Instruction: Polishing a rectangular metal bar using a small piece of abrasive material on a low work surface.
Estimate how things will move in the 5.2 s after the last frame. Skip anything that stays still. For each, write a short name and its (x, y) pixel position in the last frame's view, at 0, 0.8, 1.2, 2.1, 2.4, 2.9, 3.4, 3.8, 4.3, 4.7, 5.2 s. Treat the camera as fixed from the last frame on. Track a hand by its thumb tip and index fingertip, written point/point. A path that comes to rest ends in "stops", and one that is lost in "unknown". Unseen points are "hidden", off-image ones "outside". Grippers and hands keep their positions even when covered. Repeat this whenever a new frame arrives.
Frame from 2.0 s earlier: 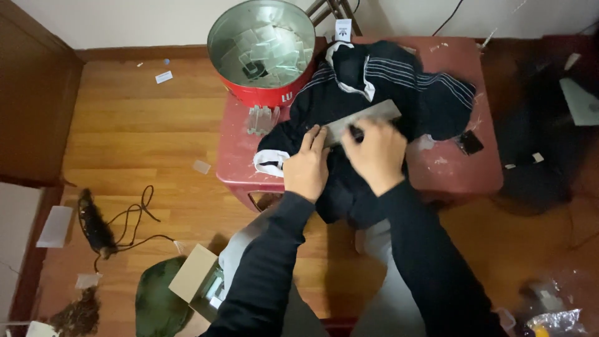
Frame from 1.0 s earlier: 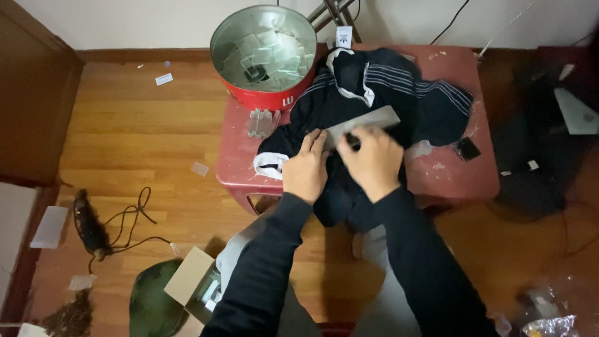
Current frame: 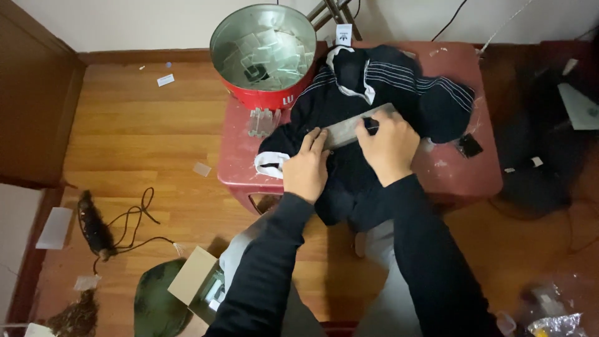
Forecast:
small dark square tile: (372, 124) (367, 127) (372, 123) (369, 123) (367, 124) (358, 138) (357, 136) (359, 133) (355, 138) (366, 128) (358, 135)
right hand: (359, 121)/(373, 120) (353, 129)/(367, 127) (360, 120)/(374, 118) (356, 120)/(370, 120) (356, 120)/(370, 121) (345, 134)/(358, 136) (344, 133)/(358, 134) (348, 130)/(361, 131) (342, 135)/(356, 133) (355, 125)/(368, 126) (344, 133)/(359, 129)

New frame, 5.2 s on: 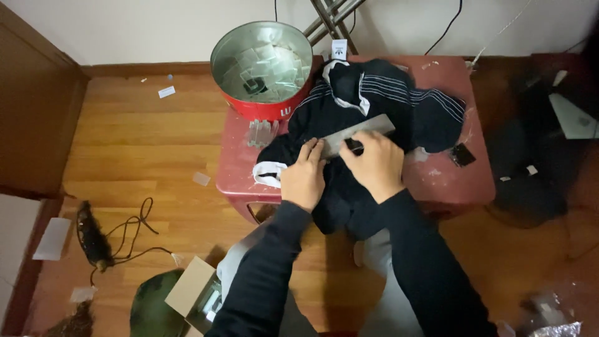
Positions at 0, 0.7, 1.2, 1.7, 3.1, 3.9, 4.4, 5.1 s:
small dark square tile: (355, 146) (367, 135) (367, 133) (359, 143) (356, 147) (368, 134) (359, 141) (366, 134)
right hand: (340, 144)/(355, 140) (355, 134)/(369, 131) (355, 130)/(369, 128) (346, 141)/(359, 139) (342, 143)/(356, 143) (356, 132)/(370, 130) (348, 138)/(362, 138) (353, 130)/(368, 130)

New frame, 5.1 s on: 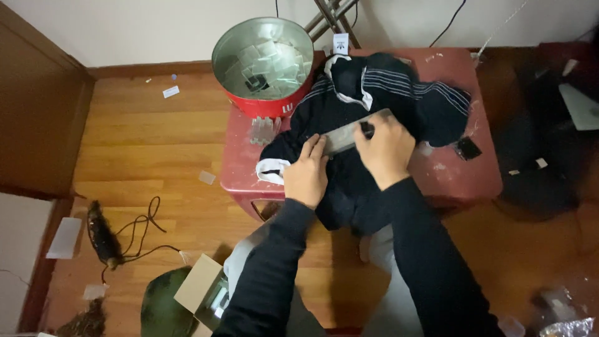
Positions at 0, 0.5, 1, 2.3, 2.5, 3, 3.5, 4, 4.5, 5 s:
small dark square tile: (368, 129) (360, 139) (382, 126) (342, 153) (336, 160) (337, 161) (343, 165) (344, 163) (345, 165) (354, 151)
left hand: (324, 159)/(324, 138) (324, 159)/(324, 138) (331, 155)/(326, 135) (334, 157)/(334, 147) (328, 154)/(331, 146) (332, 153)/(335, 143) (337, 165)/(337, 146) (343, 168)/(338, 148) (331, 155)/(333, 145) (330, 153)/(337, 144)
right hand: (355, 126)/(370, 125) (348, 136)/(362, 136) (362, 117)/(373, 119) (345, 145)/(339, 165) (338, 150)/(337, 172) (339, 149)/(340, 173) (349, 148)/(341, 166) (349, 147)/(336, 155) (346, 148)/(338, 167) (358, 134)/(352, 160)

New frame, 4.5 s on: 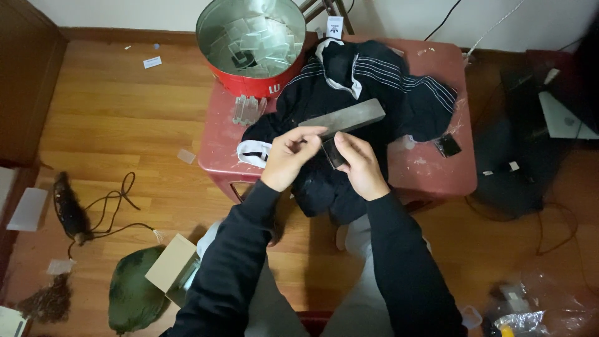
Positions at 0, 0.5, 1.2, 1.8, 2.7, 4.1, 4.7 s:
small dark square tile: (334, 151) (345, 136) (344, 135) (335, 145) (332, 150) (320, 130) (321, 132)
left hand: (321, 140)/(323, 130) (320, 138)/(328, 129) (323, 138)/(328, 138) (333, 148)/(332, 138) (317, 134)/(322, 134) (308, 132)/(305, 122) (307, 134)/(304, 124)
right hand: (337, 134)/(328, 153) (351, 119)/(343, 146) (348, 121)/(341, 149) (340, 127)/(333, 149) (334, 129)/(335, 156) (315, 150)/(324, 151) (311, 154)/(329, 150)

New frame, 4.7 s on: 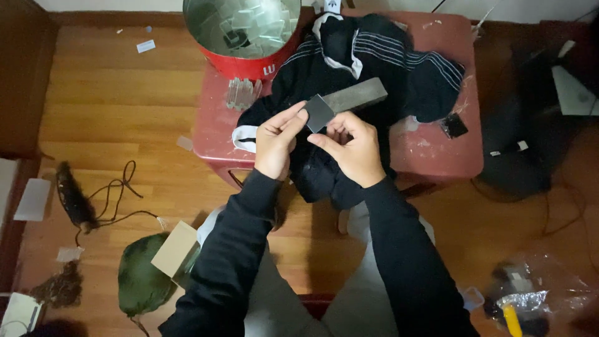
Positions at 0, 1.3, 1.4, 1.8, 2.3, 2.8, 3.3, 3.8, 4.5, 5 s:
small dark square tile: (318, 113) (322, 118) (323, 118) (324, 115) (325, 120) (327, 123) (326, 126) (321, 129) (318, 138) (364, 103)
left hand: (304, 116)/(301, 106) (301, 116)/(305, 106) (300, 116)/(306, 107) (326, 138)/(310, 104) (312, 126)/(310, 111) (311, 123)/(315, 114) (320, 127)/(314, 118) (322, 132)/(319, 124) (315, 130)/(315, 126) (308, 116)/(302, 101)
right hand: (308, 137)/(326, 132) (336, 119)/(335, 126) (337, 119)/(336, 127) (339, 119)/(337, 127) (339, 119)/(337, 129) (341, 118)/(346, 132) (339, 121)/(340, 135) (336, 119)/(337, 136) (327, 128)/(306, 125) (350, 104)/(370, 90)

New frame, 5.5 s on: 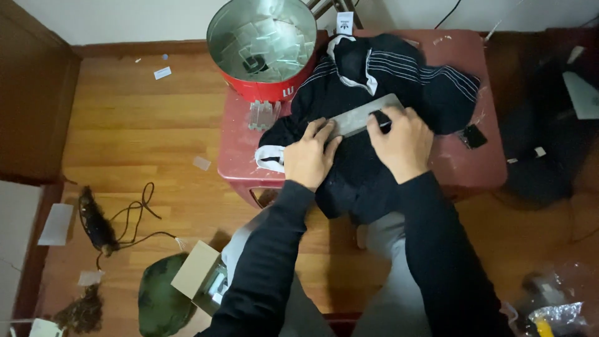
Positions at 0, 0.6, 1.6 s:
small dark square tile: (381, 119) (370, 123) (363, 128)
right hand: (371, 119)/(385, 111) (358, 123)/(373, 117) (352, 124)/(362, 126)

